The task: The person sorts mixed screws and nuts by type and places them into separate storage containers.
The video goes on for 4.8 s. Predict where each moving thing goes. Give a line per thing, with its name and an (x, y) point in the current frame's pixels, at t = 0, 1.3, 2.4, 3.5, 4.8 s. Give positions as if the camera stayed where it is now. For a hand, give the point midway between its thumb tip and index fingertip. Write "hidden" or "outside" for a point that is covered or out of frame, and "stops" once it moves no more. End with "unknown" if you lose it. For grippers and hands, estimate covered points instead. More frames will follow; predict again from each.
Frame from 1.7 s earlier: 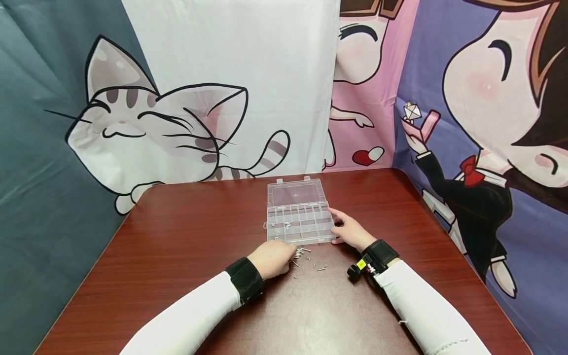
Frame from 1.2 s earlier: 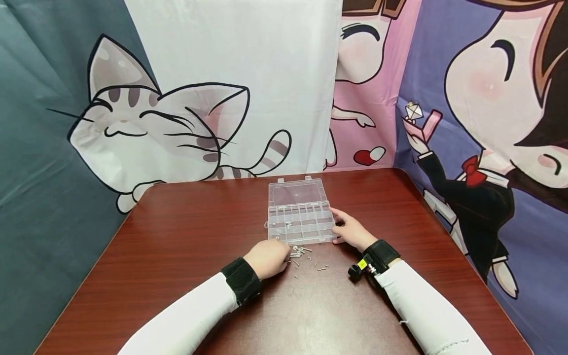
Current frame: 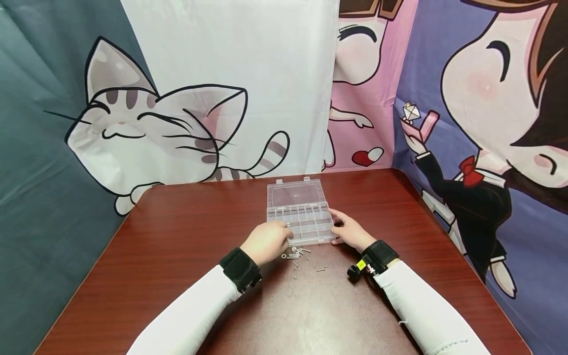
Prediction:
left hand: (281, 239) (288, 296) (288, 282) (279, 236) (301, 257)

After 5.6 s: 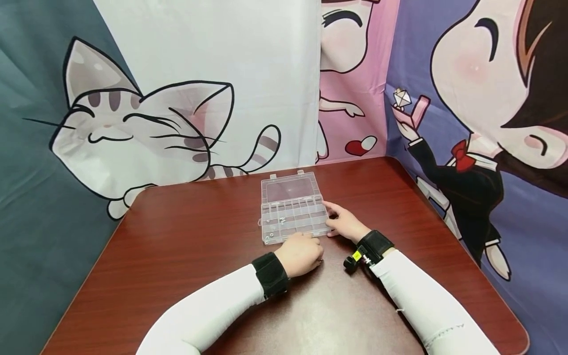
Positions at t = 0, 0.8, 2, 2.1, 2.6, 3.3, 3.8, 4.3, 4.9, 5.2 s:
left hand: (311, 261) (309, 260) (275, 230) (275, 230) (275, 230) (288, 250) (285, 259) (291, 255) (289, 254) (280, 231)

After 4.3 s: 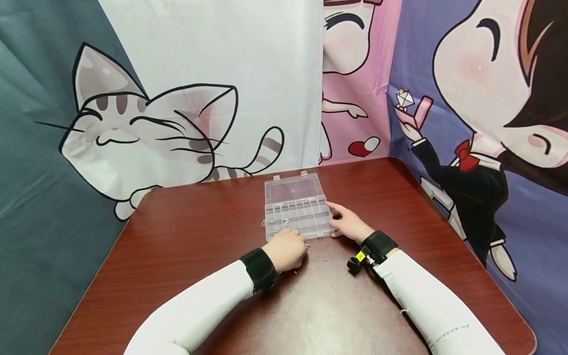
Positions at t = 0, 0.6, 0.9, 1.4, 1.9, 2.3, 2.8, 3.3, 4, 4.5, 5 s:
long silver bolt: (292, 257) (292, 257) (292, 257) (292, 257) (292, 257) hidden hidden hidden hidden (296, 231) (303, 206)
left hand: (295, 255) (293, 254) (284, 231) (279, 229) (288, 226) (293, 239) (289, 246) (279, 257) (280, 258) (284, 233) (294, 211)

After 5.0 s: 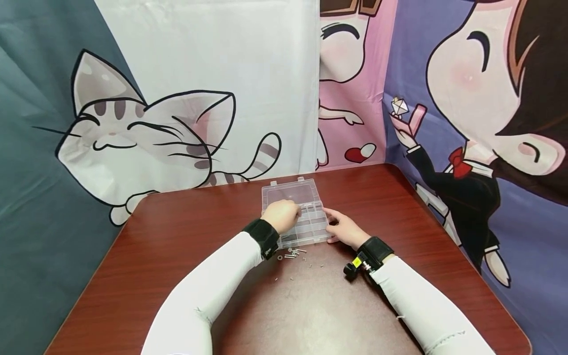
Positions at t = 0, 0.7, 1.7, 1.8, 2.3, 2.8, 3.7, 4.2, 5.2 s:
long silver bolt: (300, 211) (301, 214) (296, 223) (295, 224) (295, 224) (295, 224) (295, 224) hidden hidden
long silver bolt: (289, 256) (289, 256) hidden hidden hidden hidden hidden (294, 235) (303, 217)
left hand: (291, 216) (290, 220) (290, 242) (288, 245) (277, 256) (277, 256) (278, 258) (287, 237) (292, 217)

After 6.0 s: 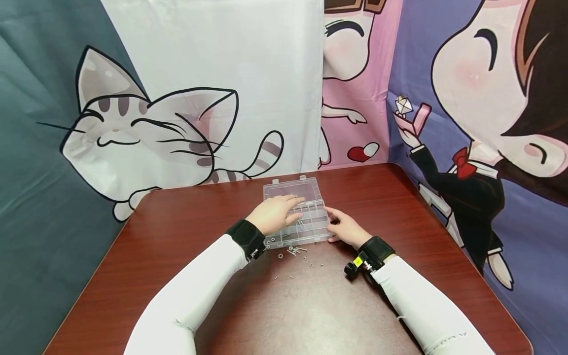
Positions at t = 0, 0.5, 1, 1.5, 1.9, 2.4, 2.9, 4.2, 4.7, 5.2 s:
long silver bolt: (292, 252) hidden hidden hidden hidden (294, 253) (297, 222) hidden hidden hidden
left hand: (297, 209) (289, 232) (282, 251) (283, 255) (284, 255) (282, 256) (286, 224) (301, 220) (294, 243) (291, 249)

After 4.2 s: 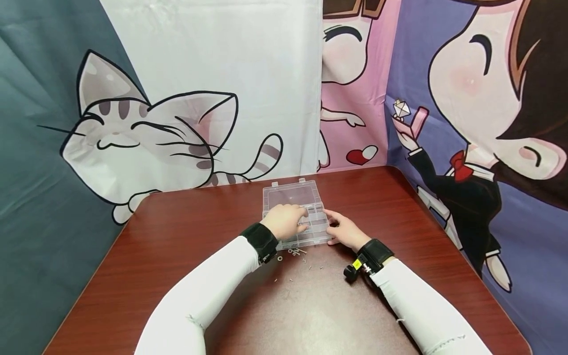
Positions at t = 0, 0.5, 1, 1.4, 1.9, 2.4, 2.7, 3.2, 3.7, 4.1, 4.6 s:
long silver bolt: (296, 252) (296, 252) (296, 252) hidden hidden hidden (305, 241) (304, 216) stops
left hand: (300, 222) (294, 245) (290, 251) (286, 257) (287, 255) (289, 257) (293, 247) (294, 223) stops

